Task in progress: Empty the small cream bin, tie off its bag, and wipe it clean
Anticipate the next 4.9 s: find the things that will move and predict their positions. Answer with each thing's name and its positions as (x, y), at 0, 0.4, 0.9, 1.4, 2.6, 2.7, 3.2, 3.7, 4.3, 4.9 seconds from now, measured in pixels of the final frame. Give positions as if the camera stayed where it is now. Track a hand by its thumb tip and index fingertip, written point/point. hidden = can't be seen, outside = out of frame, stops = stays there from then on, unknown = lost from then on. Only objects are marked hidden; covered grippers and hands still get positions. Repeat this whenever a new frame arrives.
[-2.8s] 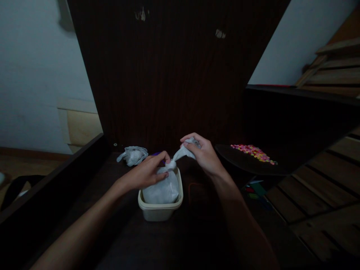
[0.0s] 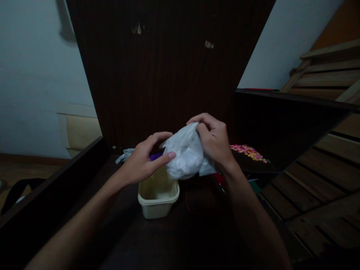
small cream plastic bin: (159, 195) (159, 195) (159, 187) (159, 187) (157, 210) (157, 210) (158, 206) (155, 191) (156, 179) (155, 183)
white plastic bin bag: (186, 154) (194, 143) (187, 156) (183, 162) (185, 165) stops
purple cloth: (156, 157) (156, 157) (156, 157) (156, 157) (156, 157) (152, 156) (149, 153) (165, 149) (170, 157) (148, 193)
left hand: (175, 154)/(173, 136) (152, 154)/(155, 145) (138, 196)/(146, 159) (151, 217)/(143, 164) (146, 228)/(146, 183) (145, 230)/(146, 183) (144, 232)/(145, 182) (148, 216)/(144, 172) (151, 193)/(146, 163) (153, 201)/(147, 166)
right hand: (198, 125)/(187, 127) (206, 126)/(199, 126) (192, 145)/(187, 144) (176, 161)/(178, 153) (155, 166)/(156, 165) (151, 166)/(153, 166) (157, 153)/(158, 155) (173, 142)/(171, 144) (175, 153)/(177, 147) (163, 189)/(154, 185)

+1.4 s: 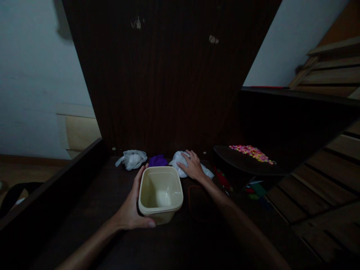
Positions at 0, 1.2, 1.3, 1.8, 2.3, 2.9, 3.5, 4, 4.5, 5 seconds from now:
small cream plastic bin: (161, 194) (159, 218) (159, 218) (159, 214) (157, 197) (158, 183) (156, 189) (159, 194) stops
purple cloth: (159, 160) (159, 160) (154, 160) (151, 157) (168, 152) (176, 167) (152, 211) (156, 211) (156, 210) (157, 208)
left hand: (152, 226)/(144, 167) (147, 237)/(147, 188) (147, 239)/(148, 188) (146, 241)/(146, 187) (149, 222)/(144, 176) (153, 197)/(147, 166) (155, 206)/(148, 170) (155, 209)/(150, 174) stops
right hand: (178, 163)/(180, 154) (156, 168)/(157, 167) (152, 169)/(154, 168) (159, 155)/(159, 157) (175, 144)/(173, 145) (178, 156)/(180, 150) (166, 194)/(156, 190) (161, 202)/(164, 204) (161, 228)/(158, 205) (157, 221)/(157, 205)

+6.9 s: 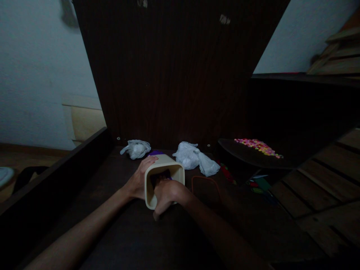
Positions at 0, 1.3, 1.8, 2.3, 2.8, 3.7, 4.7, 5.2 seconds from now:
purple cloth: (161, 177) (161, 177) (154, 184) (166, 185) (157, 178) (162, 179) (164, 192) (160, 177)
left hand: (159, 199)/(155, 163) (159, 198)/(155, 160) (158, 189)/(152, 159) (159, 195)/(154, 159) (159, 195)/(154, 161) (160, 196)/(156, 160) stops
right hand: (157, 223)/(158, 195) (153, 230)/(155, 203) (126, 256)/(143, 184) (158, 248)/(159, 193) (144, 242)/(149, 204) (148, 238)/(155, 203) (162, 252)/(157, 193) (153, 229)/(156, 200)

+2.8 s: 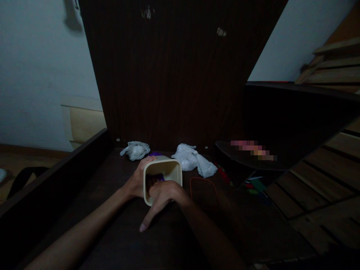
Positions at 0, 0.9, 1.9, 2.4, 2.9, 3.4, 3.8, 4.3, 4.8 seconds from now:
purple cloth: (156, 178) (161, 180) (164, 192) (159, 178) (156, 195) (164, 184) (159, 179) (158, 194) (164, 182)
right hand: (145, 241)/(149, 205) (148, 236)/(154, 203) (162, 251)/(157, 193) (153, 228)/(155, 201) (160, 262)/(147, 194) (157, 236)/(158, 197) (149, 231)/(155, 202) (151, 264)/(149, 194) (147, 238)/(155, 199)

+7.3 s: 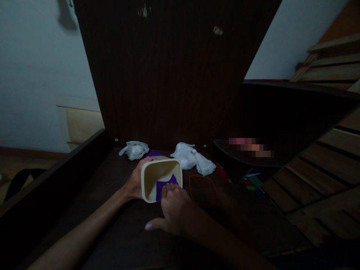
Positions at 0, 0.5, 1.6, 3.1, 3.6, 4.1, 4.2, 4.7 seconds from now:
purple cloth: (165, 187) (155, 177) (151, 181) (147, 185) (161, 187) (148, 181) (147, 184) (160, 187)
right hand: (144, 232)/(162, 195) (133, 232)/(143, 196) (153, 188)/(151, 189) (149, 197)/(148, 198) (163, 195)/(161, 199) (147, 195)/(147, 194) (147, 201)/(147, 202) (160, 196)/(160, 200)

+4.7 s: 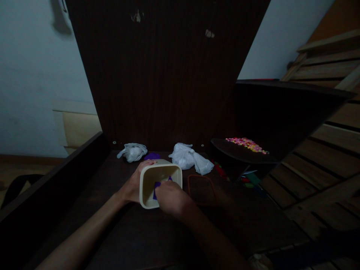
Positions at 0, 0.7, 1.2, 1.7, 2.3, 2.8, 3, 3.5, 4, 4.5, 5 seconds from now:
small cream plastic bin: (160, 184) (159, 179) (164, 174) (164, 169) (159, 176) (160, 178) (160, 178) (160, 178) (158, 176) (159, 178) (158, 179)
purple cloth: (159, 187) (148, 191) (156, 190) (150, 177) (154, 195) (148, 183) (150, 177) (151, 184) (152, 191) (148, 188) (145, 186)
left hand: (154, 200)/(153, 165) (154, 198)/(151, 162) (154, 186)/(153, 159) (156, 187)/(150, 159) (155, 194)/(151, 160) (156, 198)/(152, 161) (155, 198)/(149, 161) (157, 193)/(150, 161) (156, 192)/(151, 160) (155, 197)/(150, 161) (154, 196)/(150, 162)
right hand: (159, 197)/(160, 200) (152, 199)/(148, 201) (162, 201)/(154, 192) (147, 182)/(146, 183) (156, 211)/(150, 201) (149, 193)/(147, 193) (146, 189)/(142, 186) (146, 187)/(144, 183) (155, 206)/(153, 205) unknown

